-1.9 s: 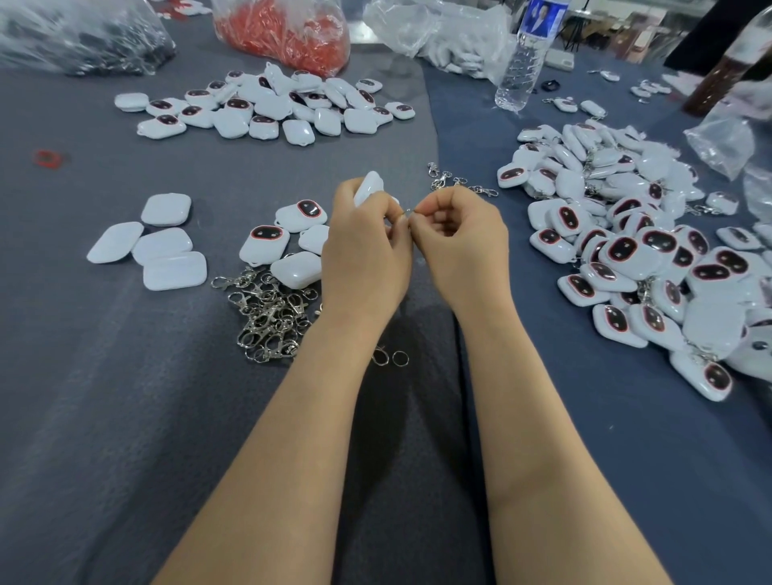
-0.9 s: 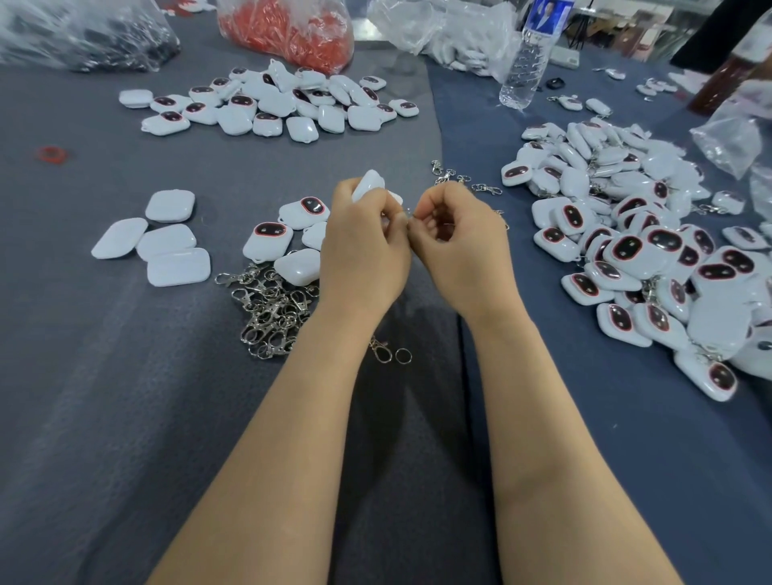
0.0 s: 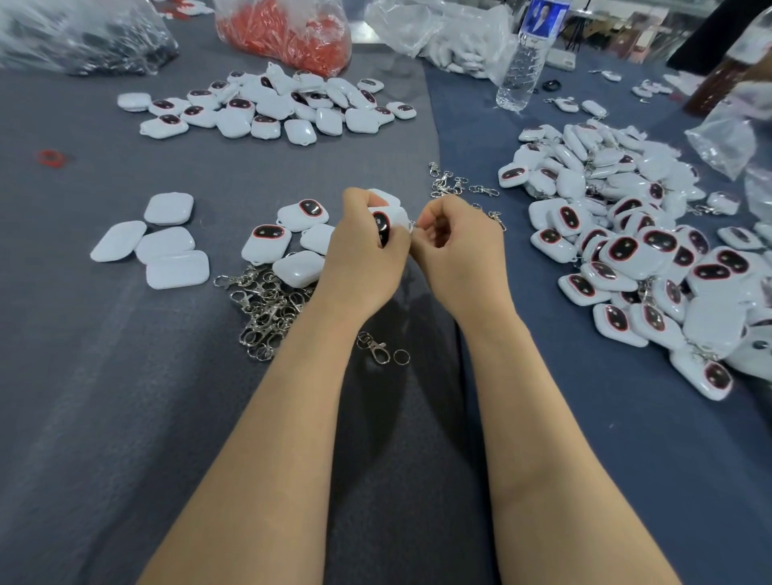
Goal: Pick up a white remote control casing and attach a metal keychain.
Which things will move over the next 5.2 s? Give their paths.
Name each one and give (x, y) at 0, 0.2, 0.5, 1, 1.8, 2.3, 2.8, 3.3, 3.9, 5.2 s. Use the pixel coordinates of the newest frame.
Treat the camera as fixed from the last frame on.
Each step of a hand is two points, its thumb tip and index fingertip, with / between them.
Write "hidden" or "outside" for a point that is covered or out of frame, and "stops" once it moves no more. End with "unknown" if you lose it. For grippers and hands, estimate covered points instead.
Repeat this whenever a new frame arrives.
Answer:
white remote casing with red-rimmed black buttons: (386, 224) (392, 225) (384, 215) (371, 210) (379, 232) (321, 201) (362, 212) (366, 199) stops
metal keychain clasp with ring: (414, 226) (414, 235) (413, 209) (415, 288) (429, 214) (356, 276) hidden hidden hidden hidden
metal keychain clasp with ring: (374, 349) (374, 349) (374, 349) (374, 349) (374, 349) (360, 347) (419, 233) (415, 228) (411, 216) (412, 225)
left hand: (394, 220)/(382, 200) (395, 224)/(390, 202) (390, 213)/(382, 197) (376, 208)/(366, 207) (426, 219)/(428, 224) (326, 192)/(319, 170) (409, 217)/(416, 217) (411, 225)/(413, 222) (407, 220)/(405, 221) (404, 219)/(404, 221)
right hand: (415, 235)/(418, 233) (409, 237)/(413, 239) (417, 219)/(416, 215) (427, 220)/(420, 216) (434, 206)/(438, 204) (350, 358)/(375, 347) (426, 218)/(403, 231) (423, 212)/(404, 217) (423, 216)/(412, 215) (419, 210)/(409, 213)

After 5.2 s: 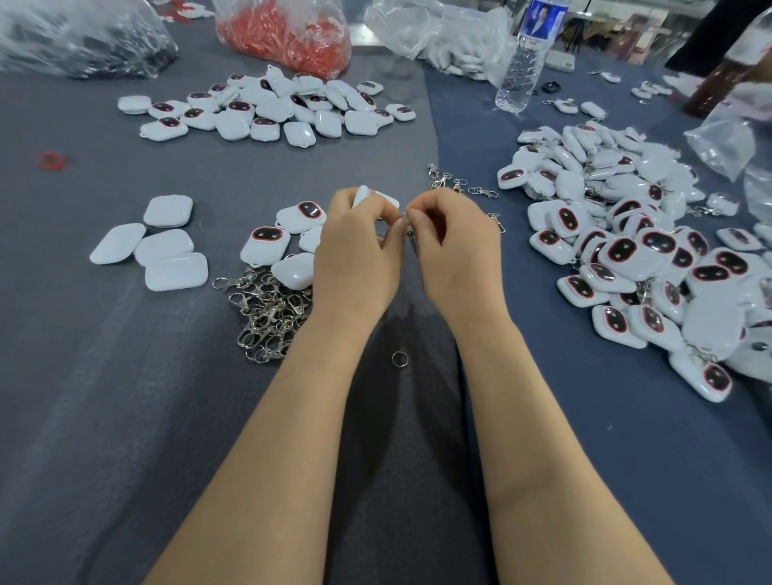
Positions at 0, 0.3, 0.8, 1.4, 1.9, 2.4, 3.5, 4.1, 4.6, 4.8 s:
white remote casing with red-rimmed black buttons: (362, 198) (357, 201) (355, 199) (356, 194) (353, 196) (365, 205) (372, 231) (381, 228) (384, 234) (378, 218)
left hand: (402, 220)/(401, 222) (391, 213)/(395, 216) (386, 213)/(387, 216) (399, 216)/(396, 213) (389, 214)/(389, 215) (388, 219)/(392, 219) (390, 219)/(394, 220) (393, 220)/(380, 207) (387, 226)/(376, 213) (379, 216)/(380, 208)
right hand: (416, 212)/(406, 215) (409, 213)/(410, 208) (409, 215)/(407, 212) (416, 223)/(415, 211) (403, 220)/(406, 217) (400, 225)/(406, 228) (405, 226)/(409, 230) (417, 227)/(419, 231) (409, 241)/(406, 244) (412, 221)/(411, 216)

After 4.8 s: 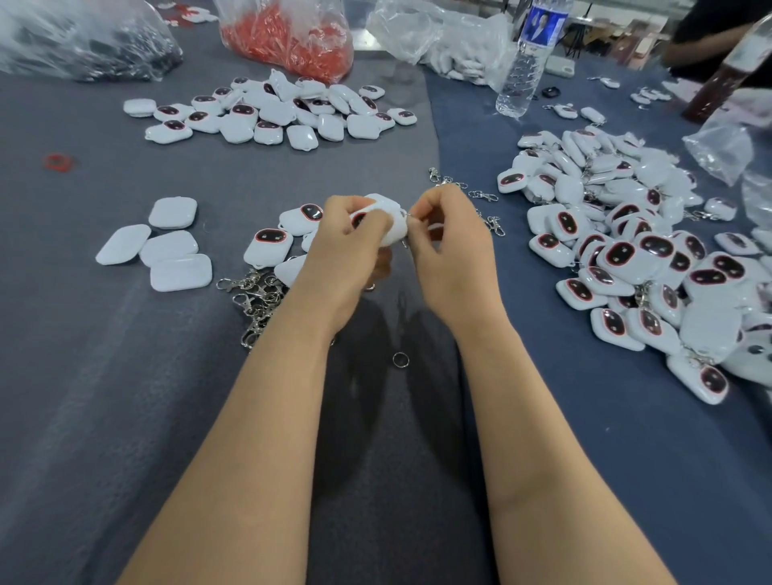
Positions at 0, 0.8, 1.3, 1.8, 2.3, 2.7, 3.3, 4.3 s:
white remote casing with red-rimmed black buttons: (380, 221) (375, 226) (377, 226) (375, 218) (364, 205) (373, 214) (378, 211) (646, 229)
metal keychain clasp with ring: (408, 227) (399, 235) (397, 238) (398, 218) (394, 211) (396, 203) hidden hidden
left hand: (380, 219)/(381, 211) (380, 220)/(374, 207) (372, 220)/(374, 214) (375, 210)/(386, 205) (368, 203)/(363, 190) (375, 208)/(378, 199) (388, 203)/(386, 188) (642, 229)/(636, 221)
right hand: (413, 224)/(412, 219) (404, 234)/(400, 241) (409, 217)/(400, 227) (404, 213)/(396, 216) (406, 216)/(399, 226) (400, 209)/(396, 206) (407, 227)/(400, 237) (672, 254)/(685, 232)

